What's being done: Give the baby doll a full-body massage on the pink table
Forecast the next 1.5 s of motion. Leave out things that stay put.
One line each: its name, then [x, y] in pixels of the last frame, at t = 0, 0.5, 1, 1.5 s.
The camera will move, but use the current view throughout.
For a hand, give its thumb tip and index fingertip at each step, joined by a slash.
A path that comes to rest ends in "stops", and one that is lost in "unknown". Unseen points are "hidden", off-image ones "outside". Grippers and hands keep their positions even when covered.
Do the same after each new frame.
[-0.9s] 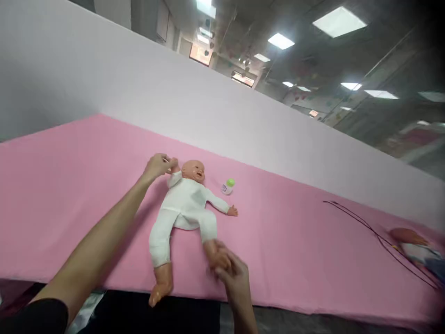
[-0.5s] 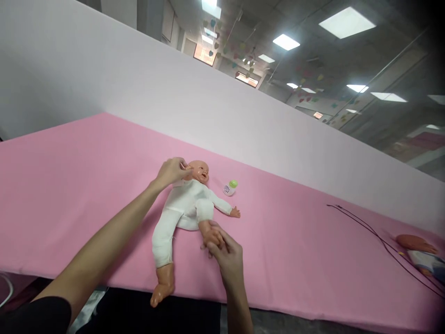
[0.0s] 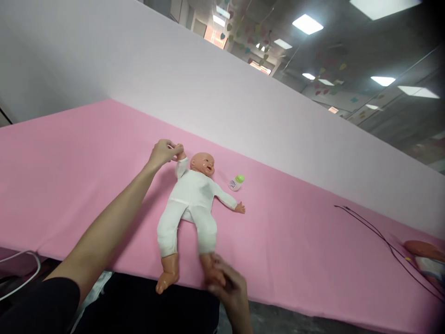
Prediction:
left hand: [184, 149]/[178, 153] [204, 170]/[198, 170] [163, 151]/[163, 151] [154, 159]/[150, 160]
right hand: [206, 286]/[212, 264] [210, 225]/[211, 210] [225, 289]/[226, 269] [227, 288]/[220, 278]

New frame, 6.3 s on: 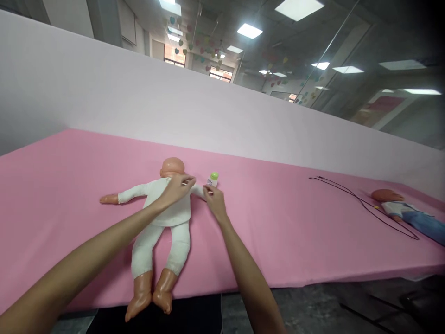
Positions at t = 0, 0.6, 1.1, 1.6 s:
right hand: [204, 188]/[199, 186] [203, 180]/[204, 172] [159, 201]/[169, 177] [178, 185]/[177, 183]

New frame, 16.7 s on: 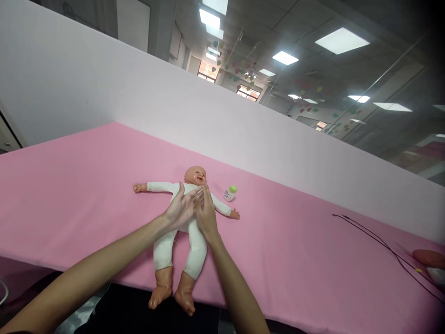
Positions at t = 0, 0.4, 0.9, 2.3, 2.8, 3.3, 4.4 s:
left hand: [186, 180]/[207, 186] [183, 187]/[183, 182] [199, 166]/[197, 172] [198, 169]/[194, 173] [198, 172]/[196, 168] [197, 174]/[195, 169] [193, 177]/[195, 169]
right hand: [199, 194]/[203, 182] [210, 197]/[208, 196] [208, 170]/[202, 173] [203, 172]/[203, 173] [200, 178]/[203, 171] [201, 180]/[203, 172] [199, 183]/[203, 172]

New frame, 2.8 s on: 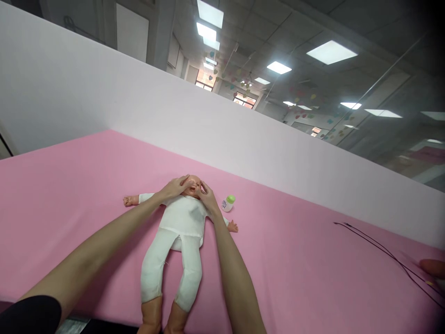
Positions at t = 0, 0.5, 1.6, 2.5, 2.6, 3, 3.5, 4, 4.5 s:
left hand: [192, 182]/[191, 177] [191, 184]/[190, 178] [187, 187]/[190, 178] [142, 206]/[141, 203] [135, 206]/[134, 203] [154, 188]/[149, 188] [173, 217]/[177, 220] [149, 186]/[144, 187] [176, 216]/[178, 214]
right hand: [195, 188]/[199, 179] [196, 190]/[199, 181] [194, 193]/[198, 181] [226, 222]/[229, 228] [225, 227]/[232, 231] [228, 212]/[228, 214] [193, 227]/[187, 224] [232, 209]/[230, 211] [192, 226]/[189, 220]

